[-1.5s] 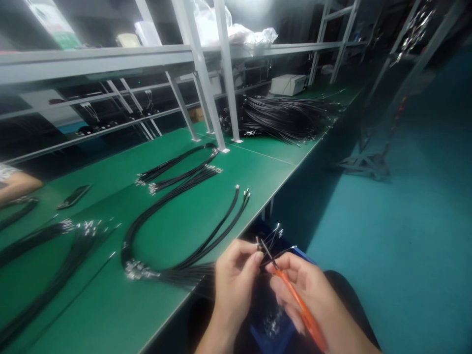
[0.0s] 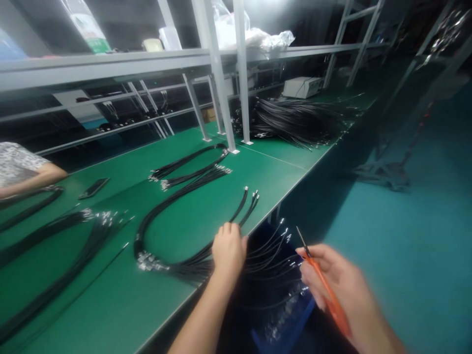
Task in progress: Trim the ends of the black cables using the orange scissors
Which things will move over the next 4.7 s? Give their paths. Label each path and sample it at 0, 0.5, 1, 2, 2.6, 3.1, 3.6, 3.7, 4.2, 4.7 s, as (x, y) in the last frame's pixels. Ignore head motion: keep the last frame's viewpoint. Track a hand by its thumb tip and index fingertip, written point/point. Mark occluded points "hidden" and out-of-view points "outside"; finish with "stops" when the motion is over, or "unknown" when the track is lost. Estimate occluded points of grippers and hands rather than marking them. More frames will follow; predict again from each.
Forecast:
orange scissors: (322, 280) (328, 274) (327, 260) (304, 261) (297, 266) (294, 263) (288, 259) (289, 254) (293, 263) (292, 258)
black cable with metal ends: (209, 252) (207, 255) (214, 264) (214, 262) (211, 263) (209, 263) (207, 264) stops
left hand: (237, 237)/(235, 234) (238, 240)/(238, 238) (284, 240)/(288, 239) (278, 263)/(279, 269) (269, 255)/(270, 263) (260, 258)/(269, 251) (264, 260)/(265, 264) (265, 261)/(265, 267) (264, 261)/(261, 267) (264, 265)/(263, 270)
right hand: (293, 261)/(294, 258) (300, 254)/(302, 251) (302, 245)/(305, 239) (284, 253)/(289, 243) (277, 260)/(282, 248) (275, 255)/(281, 245) (270, 248)/(278, 240) (267, 244)/(275, 234) (271, 254)/(283, 238) (263, 246)/(273, 238)

